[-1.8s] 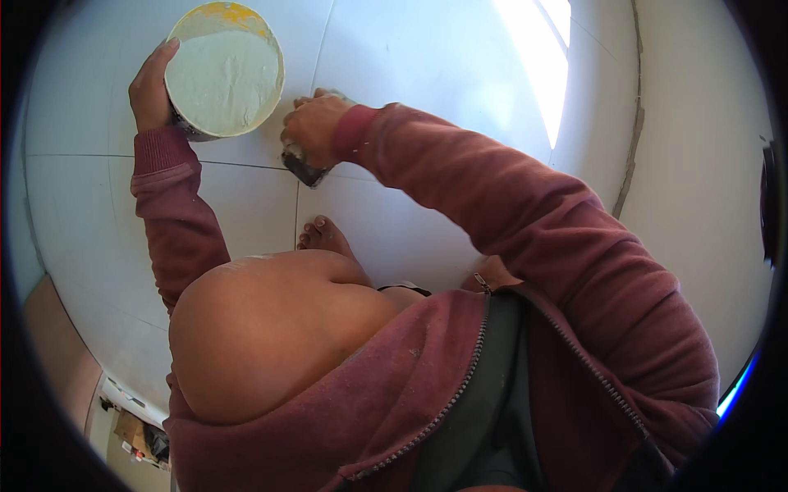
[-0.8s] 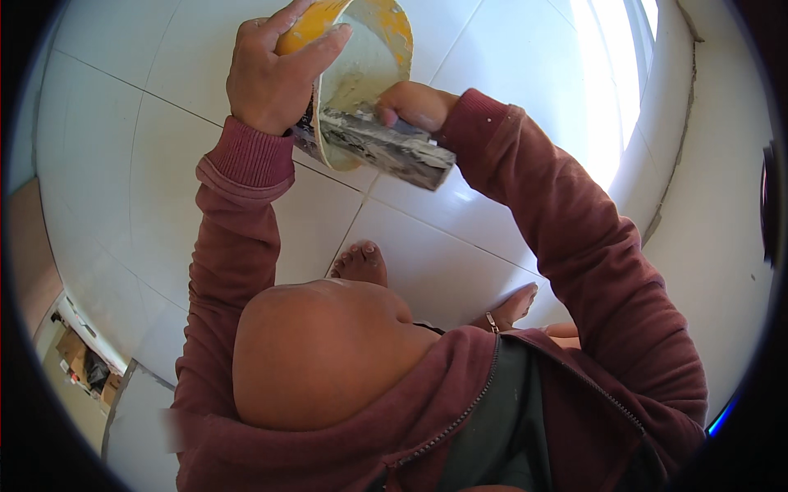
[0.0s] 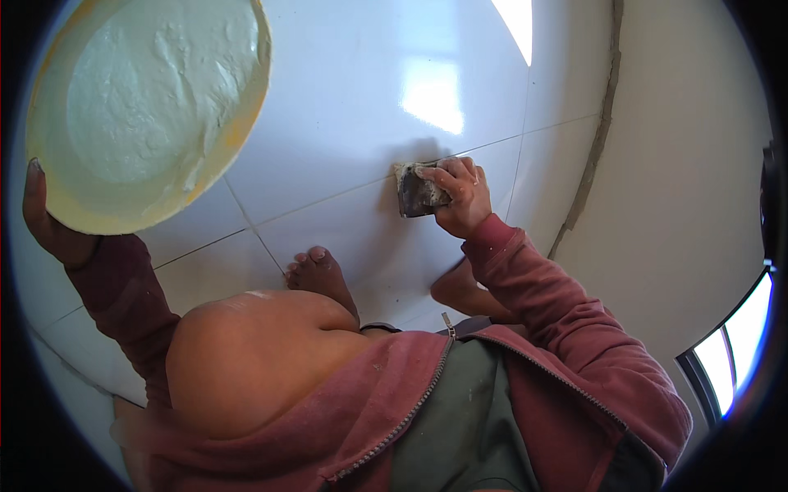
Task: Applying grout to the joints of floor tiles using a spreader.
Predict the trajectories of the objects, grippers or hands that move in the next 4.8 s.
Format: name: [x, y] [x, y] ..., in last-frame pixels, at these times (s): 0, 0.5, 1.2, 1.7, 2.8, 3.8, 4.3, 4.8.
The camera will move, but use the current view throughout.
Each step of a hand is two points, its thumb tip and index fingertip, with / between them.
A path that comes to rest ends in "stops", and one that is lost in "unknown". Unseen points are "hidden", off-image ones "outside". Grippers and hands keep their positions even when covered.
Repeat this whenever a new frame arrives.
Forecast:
yellow-rimmed grout bucket: [150, 105] [257, 128] [259, 78] [257, 77] [248, 65] [255, 63] stops
grout spreader float: [422, 188] [443, 170] [463, 166] [452, 185] [494, 144] [508, 137] [479, 170] [504, 134]
left hand: [38, 171]/[67, 111] [151, 101]/[160, 29] [169, 34]/[172, 4] [168, 35]/[173, 5] [154, 31]/[172, 10] [167, 18]/outside [148, 15]/outside [160, 22]/outside
right hand: [448, 200]/[430, 178] [465, 177]/[451, 156] [474, 171]/[467, 140] [466, 190]/[450, 163] [505, 152]/[497, 126] [525, 144]/[515, 125] [495, 164]/[482, 147] [515, 142]/[509, 119]

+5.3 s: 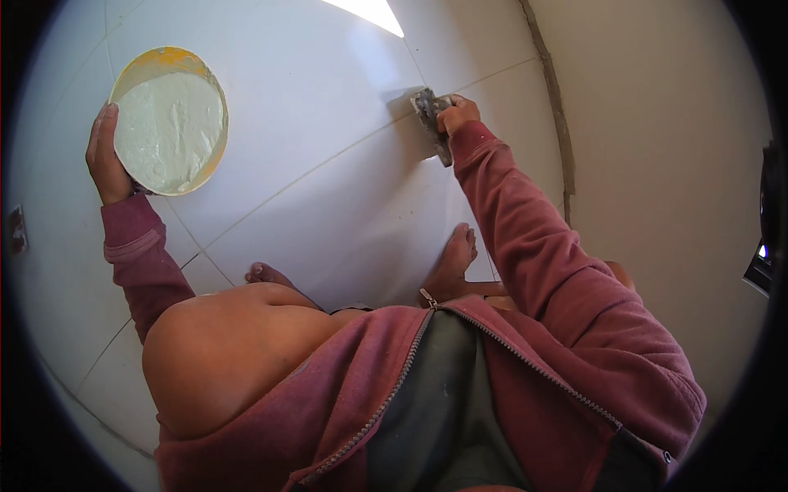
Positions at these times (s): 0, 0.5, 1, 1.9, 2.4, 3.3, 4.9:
yellow-rimmed grout bucket: [167, 122] [173, 125] [174, 129] [184, 130] [172, 135] stops
grout spreader float: [432, 121] [229, 157] [263, 143] [464, 155] [429, 155] [475, 172] [451, 155]
left hand: [107, 108]/[116, 96] [128, 105]/[122, 87] [131, 105]/[126, 87] [128, 103]/[126, 86] [111, 113]/[127, 106] stops
right hand: [443, 120]/[432, 106] [259, 149]/[233, 131] [262, 122]/[255, 122] [470, 155]/[463, 132] [441, 143]/[439, 127] [477, 179]/[463, 168] [467, 146]/[448, 139]

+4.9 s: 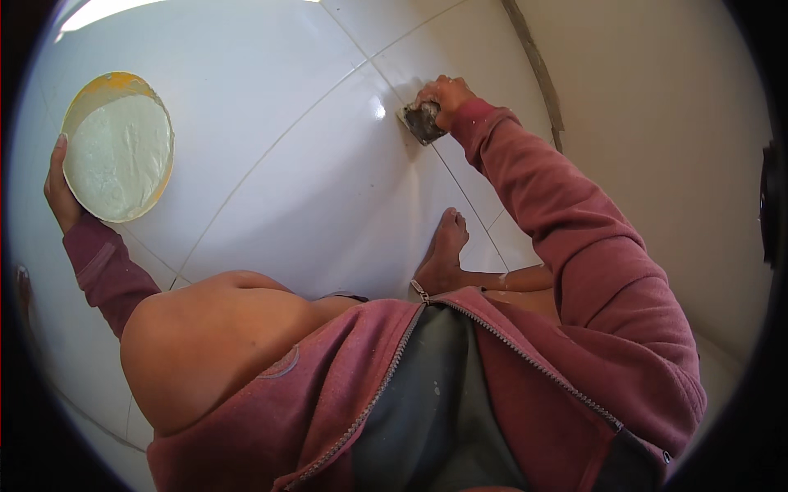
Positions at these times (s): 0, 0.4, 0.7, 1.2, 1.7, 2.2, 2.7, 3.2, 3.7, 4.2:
yellow-rimmed grout bucket: [118, 148] [118, 145] [119, 145] [115, 146] [116, 145] [116, 143] [114, 143] [119, 144] [133, 143] [134, 141]
grout spreader float: [422, 121] [426, 163] [440, 162] [389, 101] [475, 181] [452, 175] [405, 119] [483, 165] [454, 153] [198, 179]
left hand: [61, 138]/[77, 129] [60, 136]/[76, 128] [62, 138]/[76, 129] [59, 134]/[73, 127] [60, 132]/[74, 127] [60, 129]/[74, 125] [59, 128]/[71, 128] [63, 132]/[76, 131] [73, 128]/[75, 119] [80, 129]/[81, 119]
right hand: [440, 108]/[417, 103] [444, 161]/[428, 142] [450, 173]/[435, 155] [414, 93]/[389, 86] [478, 193]/[464, 181] [465, 184]/[458, 161] [425, 111]/[403, 104] [497, 165]/[479, 159] [465, 148]/[445, 143] [218, 162]/[185, 164]

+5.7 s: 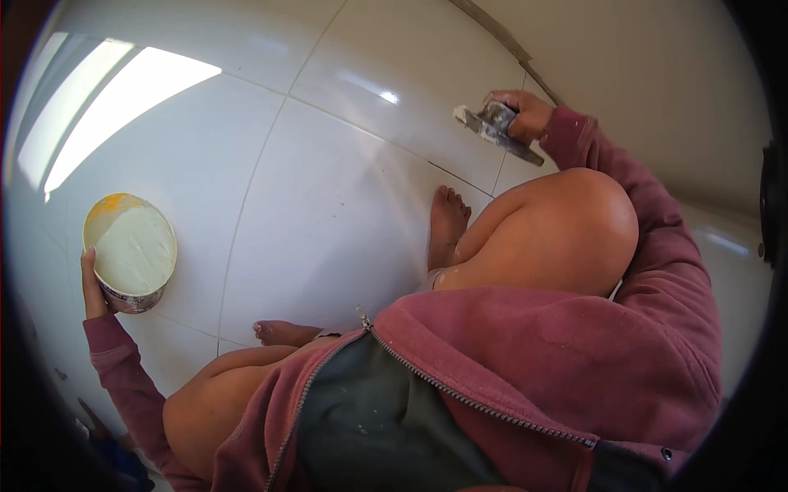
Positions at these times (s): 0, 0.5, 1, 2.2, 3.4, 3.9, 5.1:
yellow-rimmed grout bucket: [130, 252] [127, 260] [129, 289] [188, 285] [252, 298] [250, 296] [256, 293]
grout spreader float: [497, 132] [481, 173] [568, 194] [474, 166] [433, 214] [437, 181] [446, 204]
left hand: [84, 244]/[104, 228] [85, 254]/[100, 246] [92, 296]/[113, 285] [130, 305]/[151, 276] [211, 320]/[192, 269] [209, 311]/[189, 263] [211, 302]/[192, 255]
right hand: [516, 133]/[485, 113] [492, 169]/[478, 150] [581, 201]/[576, 180] [497, 165]/[478, 149] [440, 216]/[439, 195] [447, 181]/[437, 165] [461, 201]/[444, 188]

